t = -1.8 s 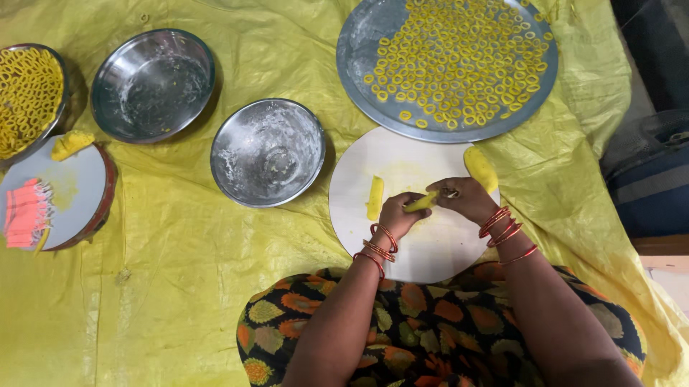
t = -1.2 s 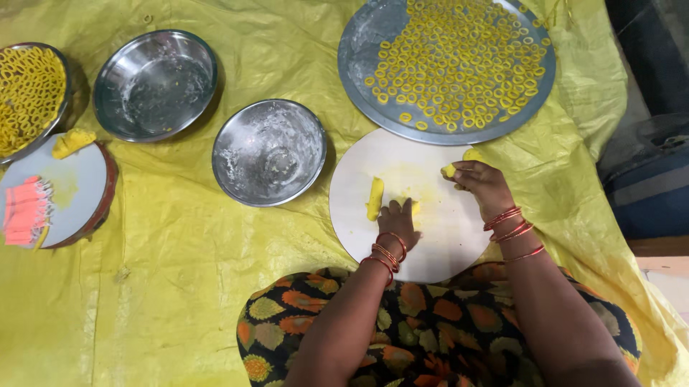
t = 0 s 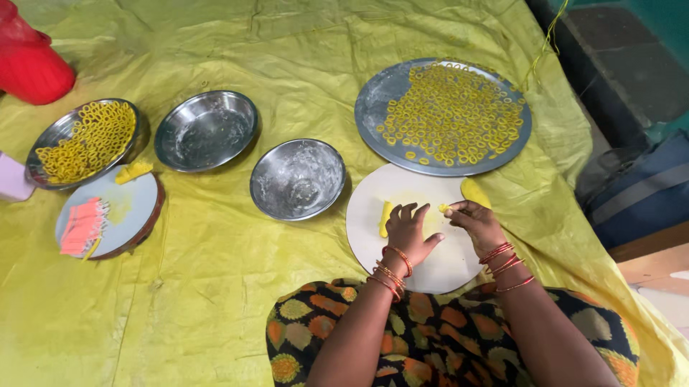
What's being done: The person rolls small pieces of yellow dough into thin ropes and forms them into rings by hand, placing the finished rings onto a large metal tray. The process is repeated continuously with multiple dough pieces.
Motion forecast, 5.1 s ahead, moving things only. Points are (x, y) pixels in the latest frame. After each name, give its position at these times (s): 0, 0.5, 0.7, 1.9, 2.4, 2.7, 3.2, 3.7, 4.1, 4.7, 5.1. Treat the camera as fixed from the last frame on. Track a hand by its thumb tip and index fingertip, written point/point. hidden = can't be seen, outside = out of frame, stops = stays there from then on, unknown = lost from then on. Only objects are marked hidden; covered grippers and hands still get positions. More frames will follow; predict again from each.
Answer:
small yellow dough piece: (444, 209) (450, 216) (426, 233) hidden hidden (441, 230) (433, 221) (425, 213) (422, 225) (413, 210) (413, 212)
left hand: (442, 238)/(427, 206) (426, 224)/(411, 205) (415, 212)/(412, 198) (414, 224)/(431, 197) (378, 205)/(391, 177) (416, 220)/(436, 201) (382, 209)/(407, 188) (386, 197)/(430, 202) (418, 212)/(428, 211) (408, 206)/(409, 201) (409, 207)/(410, 207)
right hand: (451, 214)/(450, 209) (456, 218)/(450, 212) (435, 236)/(430, 227) (452, 216)/(456, 192) (416, 254)/(424, 217) (438, 220)/(451, 188) (410, 241)/(424, 204) (439, 203)/(433, 188) (431, 215)/(422, 205) (419, 221)/(423, 211) (422, 220)/(426, 212)

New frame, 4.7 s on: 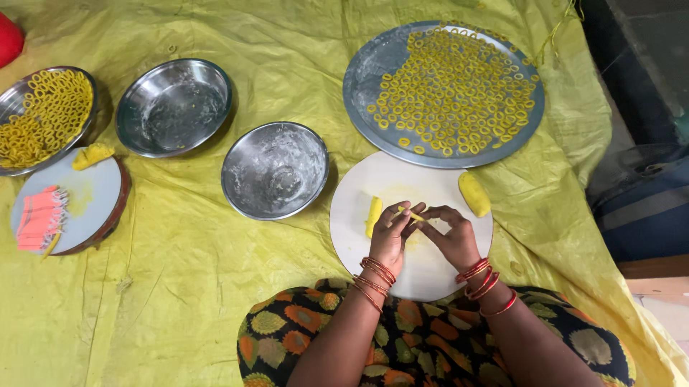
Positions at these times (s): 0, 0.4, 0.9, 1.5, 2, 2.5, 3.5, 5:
small yellow dough piece: (412, 215) (413, 217) (382, 206) (381, 216) (417, 218) (426, 220) (387, 230) (386, 235)
left hand: (407, 212)/(409, 205) (408, 212)/(409, 209) (376, 204)/(376, 197) (367, 201)/(375, 200) (414, 221)/(414, 194) (402, 206)/(415, 189) (352, 199)/(371, 182) (342, 211)/(375, 188)
right hand: (419, 227)/(424, 216) (423, 226)/(427, 216) (430, 220)/(434, 217) (423, 242)/(415, 234) (429, 219)/(424, 205) (430, 225)/(430, 213) (401, 279)/(392, 230) (390, 275)/(398, 223)

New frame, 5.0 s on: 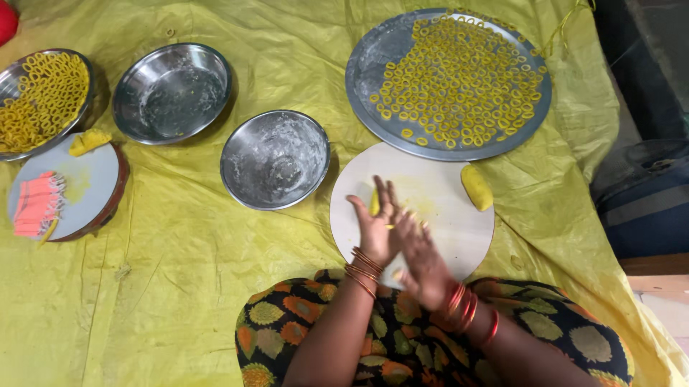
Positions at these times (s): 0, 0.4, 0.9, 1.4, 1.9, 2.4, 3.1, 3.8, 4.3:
small yellow dough piece: (390, 227) (404, 215) (399, 225) (397, 225) (387, 232) (385, 224) (377, 234) (388, 230) (394, 228)
left hand: (345, 201)/(378, 178) (352, 200)/(395, 179) (363, 205)/(401, 187) (362, 207)/(399, 187) (334, 201)/(376, 175) (345, 203)/(386, 179) (330, 201)/(368, 177) (357, 203)/(391, 177) (392, 206)/(385, 181)
right hand: (393, 268)/(402, 215) (399, 247)/(414, 198) (394, 253)/(408, 203) (391, 254)/(406, 203) (443, 260)/(435, 211) (393, 275)/(402, 214) (398, 296)/(396, 235) (394, 285)/(400, 224) (394, 276)/(402, 217)

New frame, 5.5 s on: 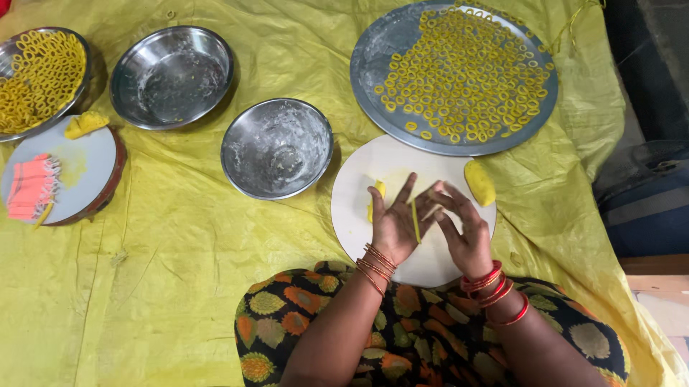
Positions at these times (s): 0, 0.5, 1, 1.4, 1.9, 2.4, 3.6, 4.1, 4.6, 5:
small yellow dough piece: (416, 220) (418, 206) (419, 203) (434, 205) (435, 209) (415, 201) (396, 199) stops
left hand: (366, 185)/(417, 173) (391, 182)/(409, 173) (423, 205)/(415, 185) (423, 203)/(419, 188) (426, 214)/(426, 198) (411, 197)/(416, 194) (396, 190)/(400, 182) (383, 181)/(397, 181) (374, 180)/(398, 180) (375, 180)/(398, 179)
right hand: (438, 215)/(447, 186) (428, 223)/(429, 210) (432, 216)/(437, 201) (439, 211)/(440, 199) (437, 216)/(437, 205) (448, 202)/(447, 192) (449, 198)/(449, 198) (427, 219)/(420, 213) (425, 216)/(418, 206) (419, 235)/(412, 224)

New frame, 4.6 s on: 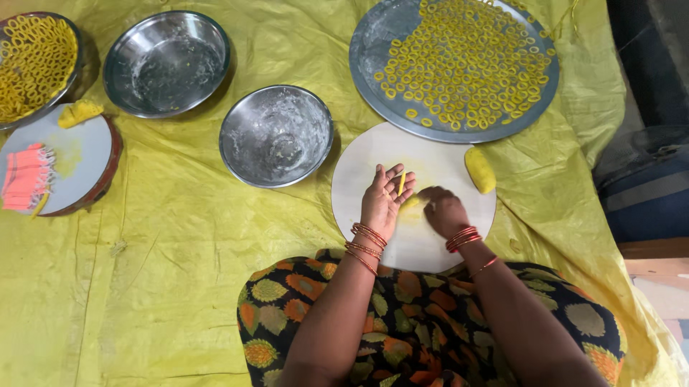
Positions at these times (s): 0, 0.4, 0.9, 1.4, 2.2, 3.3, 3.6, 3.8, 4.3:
small yellow dough piece: (402, 184) (401, 183) (418, 187) (427, 194) (392, 204) (420, 217) (429, 220) (444, 220) (421, 211)
left hand: (378, 167)/(402, 168) (379, 167)/(402, 166) (391, 168)/(416, 168) (396, 173)/(431, 166) (346, 172)/(382, 137) (368, 178)/(409, 148) (369, 181)/(423, 149) (369, 171)/(429, 135) (358, 160)/(417, 108)
right hand: (428, 205)/(421, 194) (421, 223)/(415, 213) (440, 190)/(439, 181) (436, 203)/(436, 193) (404, 258)/(400, 210) (414, 269)/(416, 216) (531, 260)/(450, 223) (563, 309)/(485, 219) (412, 294)/(433, 216)

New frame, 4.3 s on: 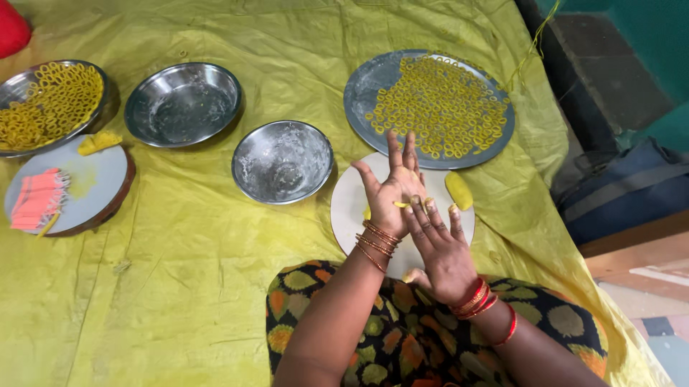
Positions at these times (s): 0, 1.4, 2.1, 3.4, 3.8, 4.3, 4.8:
small yellow dough piece: (403, 204) hidden (382, 205) (386, 203) (388, 201) (394, 200) (387, 197)
left hand: (351, 164)/(395, 127) (349, 173)/(385, 149) (334, 182)/(368, 159) (345, 175)/(378, 155) (345, 173)/(380, 152) (350, 172)/(389, 152) (352, 176)/(388, 160)
right hand: (399, 273)/(413, 208) (390, 240)/(395, 189) (385, 266)/(386, 213) (403, 229)/(412, 183) (403, 222)/(410, 176) (409, 228)/(420, 178) (388, 250)/(396, 195)

